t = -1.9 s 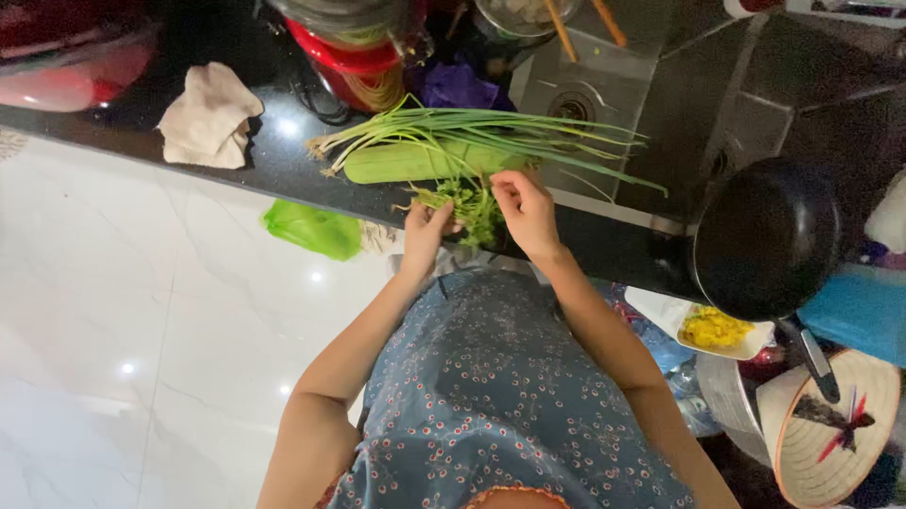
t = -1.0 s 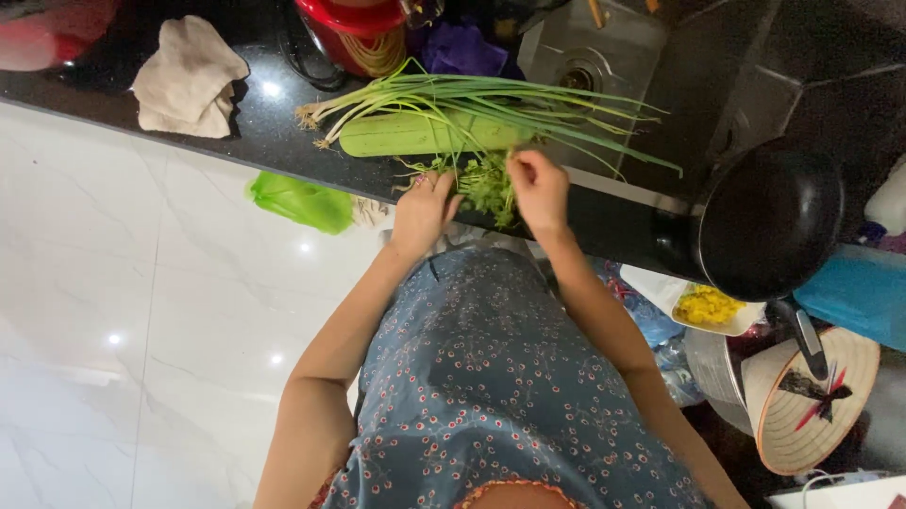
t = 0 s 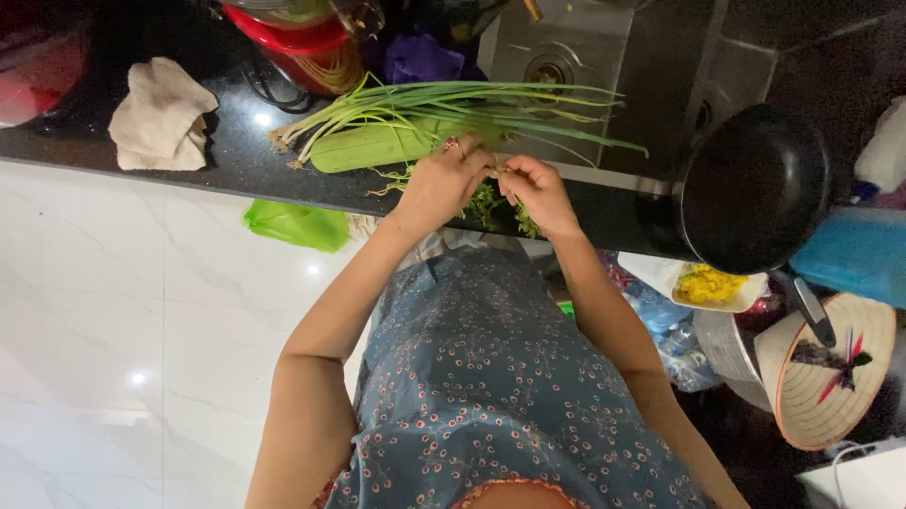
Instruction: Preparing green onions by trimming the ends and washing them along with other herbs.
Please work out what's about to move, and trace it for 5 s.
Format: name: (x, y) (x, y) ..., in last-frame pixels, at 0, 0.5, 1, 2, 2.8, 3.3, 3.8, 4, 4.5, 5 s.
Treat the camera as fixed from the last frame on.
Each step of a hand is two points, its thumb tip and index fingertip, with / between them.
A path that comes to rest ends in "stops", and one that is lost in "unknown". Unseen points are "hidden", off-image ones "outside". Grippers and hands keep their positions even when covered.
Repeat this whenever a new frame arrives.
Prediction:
bunch of cilantro: (503, 201) (559, 197) (605, 196) (611, 170) (599, 211) (543, 212) (558, 205) (584, 205) (605, 177) (618, 163)
left hand: (488, 171)/(490, 159) (531, 180)/(520, 178) (585, 179)/(596, 166) (586, 157)/(592, 149) (491, 205)/(487, 192) (513, 188)/(511, 179) (524, 171)/(524, 146) (569, 184)/(580, 160) (579, 178)/(589, 161) (549, 167)/(564, 129)
right hand: (503, 176)/(500, 176) (557, 169)/(551, 165) (580, 191)/(589, 173) (601, 151)/(591, 160) (577, 205)/(578, 200) (530, 198)/(528, 188) (549, 188)/(550, 176) (570, 191)/(570, 182) (583, 165)/(585, 167) (617, 138)/(612, 134)

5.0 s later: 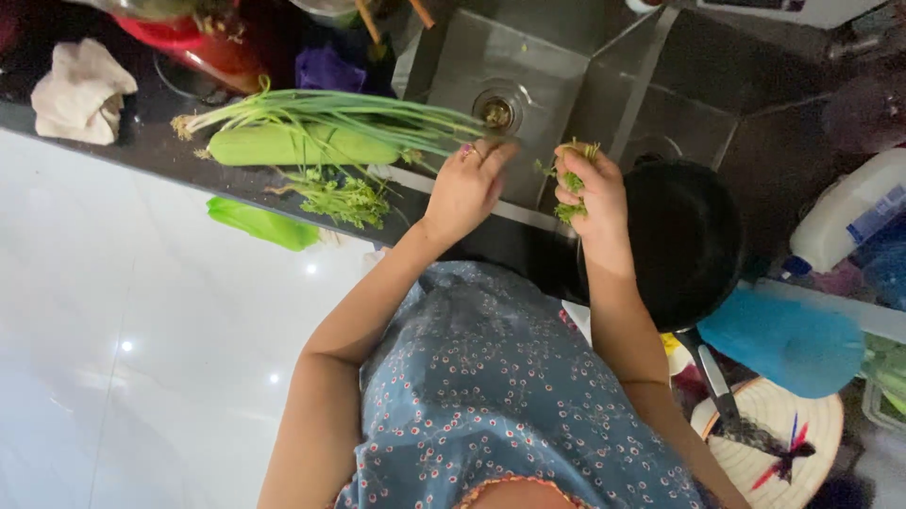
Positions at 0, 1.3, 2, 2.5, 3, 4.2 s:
bunch of cilantro: (569, 184) (406, 203) (476, 204) (482, 208) (484, 216) (496, 249)
left hand: (497, 175)/(511, 139) (377, 191)/(378, 180) (433, 169)/(436, 163) (460, 176)/(465, 150) (433, 175)/(446, 166) (477, 223)/(476, 202)
right hand: (570, 159)/(566, 155) (412, 189)/(404, 179) (518, 184)/(515, 186) (515, 197)/(509, 198) (520, 217)/(517, 218) (486, 235)/(483, 233)

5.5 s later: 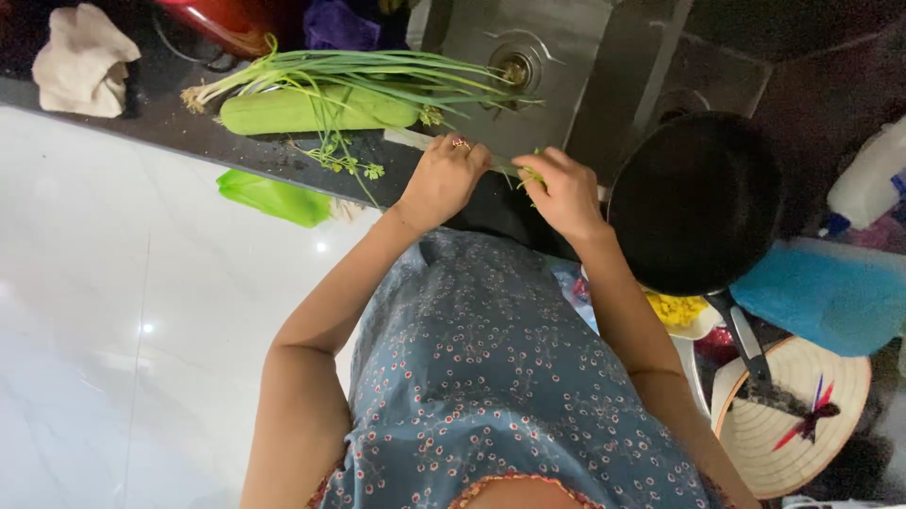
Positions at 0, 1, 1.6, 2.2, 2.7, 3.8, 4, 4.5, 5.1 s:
bunch of cilantro: (529, 177) (632, 139) (542, 207) (493, 203) (527, 215) (611, 200) (611, 200) (592, 200) (592, 198)
left hand: (486, 165)/(480, 160) (436, 198)/(429, 191) (381, 179)/(374, 175) (461, 209)/(457, 203) (511, 193)/(508, 188) (588, 182)/(590, 163) (581, 175)/(586, 168) (561, 160)/(562, 157) (572, 141)/(574, 132)
right hand: (522, 173)/(519, 158) (665, 90)/(660, 88) (536, 165)/(537, 158) (472, 212)/(476, 193) (529, 187)/(528, 181) (610, 155)/(600, 154) (615, 156)/(605, 155) (597, 155)/(588, 150) (611, 158)/(611, 153)

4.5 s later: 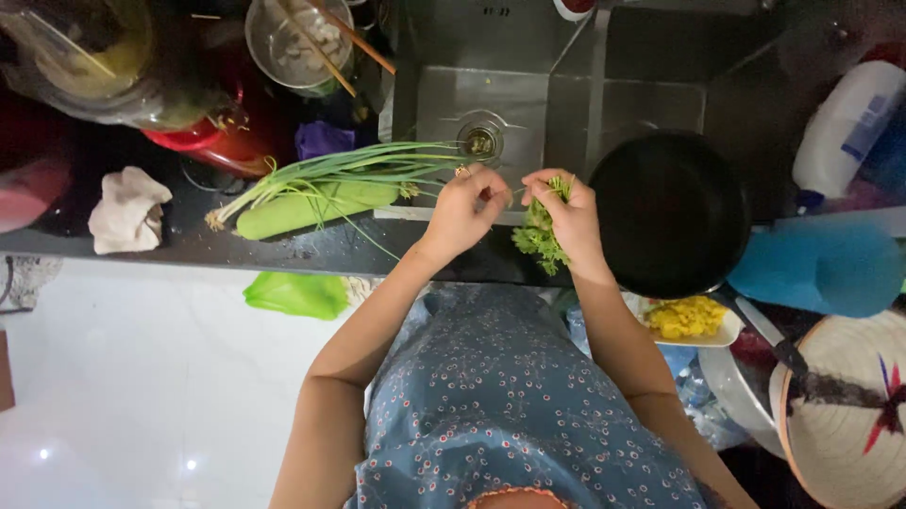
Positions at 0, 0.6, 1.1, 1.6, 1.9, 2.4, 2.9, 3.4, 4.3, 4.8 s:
bunch of cilantro: (545, 226) (541, 224) (534, 224) (560, 208) (559, 180) (547, 185) (551, 169) (542, 180) (535, 194) (537, 208)
left hand: (502, 198)/(501, 195) (508, 179)/(508, 172) (515, 193)/(512, 174) (521, 195)/(517, 188) (547, 209)/(542, 185) (509, 181)/(516, 187) (495, 164)/(500, 172) (490, 159)/(494, 164) (476, 158)/(472, 161) (475, 156)/(477, 154)
right hand: (536, 185)/(528, 183) (546, 185)/(546, 181) (534, 183)/(530, 181) (573, 159)/(570, 157) (572, 153)/(569, 146) (565, 148)/(556, 147) (582, 128)/(574, 125) (552, 145)/(542, 139) (514, 178)/(517, 172) (529, 185)/(526, 182)

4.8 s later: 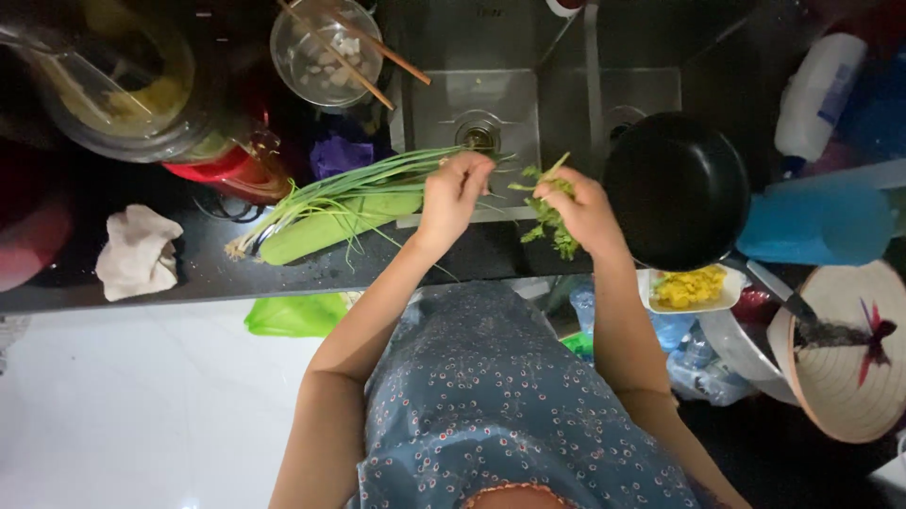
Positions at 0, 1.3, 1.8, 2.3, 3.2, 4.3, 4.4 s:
bunch of cilantro: (552, 212) (604, 352) (618, 376) (623, 317) (707, 14) hidden hidden
left hand: (489, 168)/(489, 165) (505, 242)/(500, 241) (594, 313)/(596, 308) (501, 286)/(504, 277) (379, 185)/(363, 157) (515, 63)/(514, 56) (495, 34)/(506, 61)
right hand: (543, 191)/(539, 187) (613, 326)/(606, 323) (626, 353)/(612, 351) (620, 289)/(619, 291) outside (542, 40)/(505, 39) (516, 48)/(502, 43)

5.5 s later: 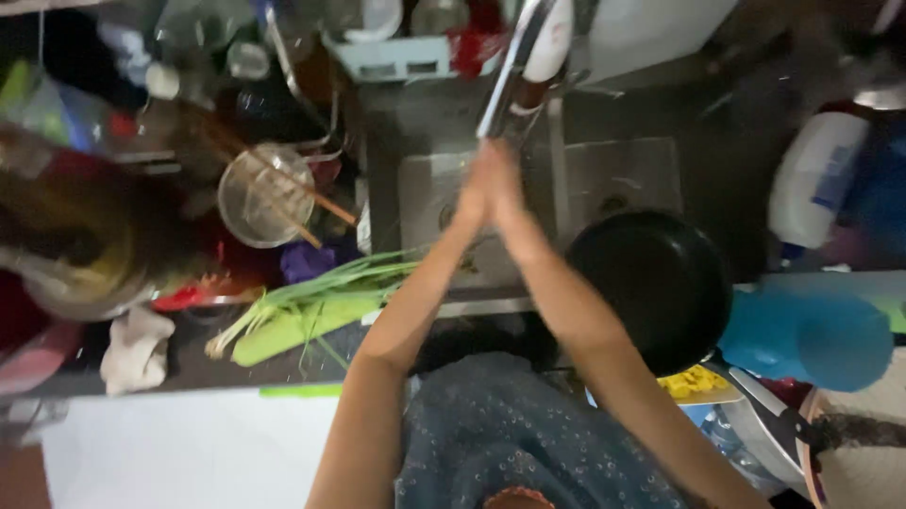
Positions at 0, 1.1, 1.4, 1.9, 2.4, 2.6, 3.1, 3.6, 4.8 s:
bunch of cilantro: hidden hidden (498, 137) (494, 180) (484, 185) (485, 191) (482, 201) (487, 207) (477, 201)
left hand: (487, 164)/(484, 150) (468, 129)/(471, 118) (494, 136)/(503, 125) (490, 166)/(488, 159) (471, 165)/(479, 162) (487, 184)/(487, 178) (479, 185)/(489, 184) (479, 208)/(486, 198) (433, 205)/(474, 205)
right hand: (486, 141)/(478, 151) (483, 142)/(475, 128) (476, 141)/(468, 127) (513, 126)/(497, 129) (491, 166)/(488, 154) (490, 172)/(491, 167) (479, 184)/(477, 180) (488, 175)/(474, 168) (482, 167)/(465, 157)

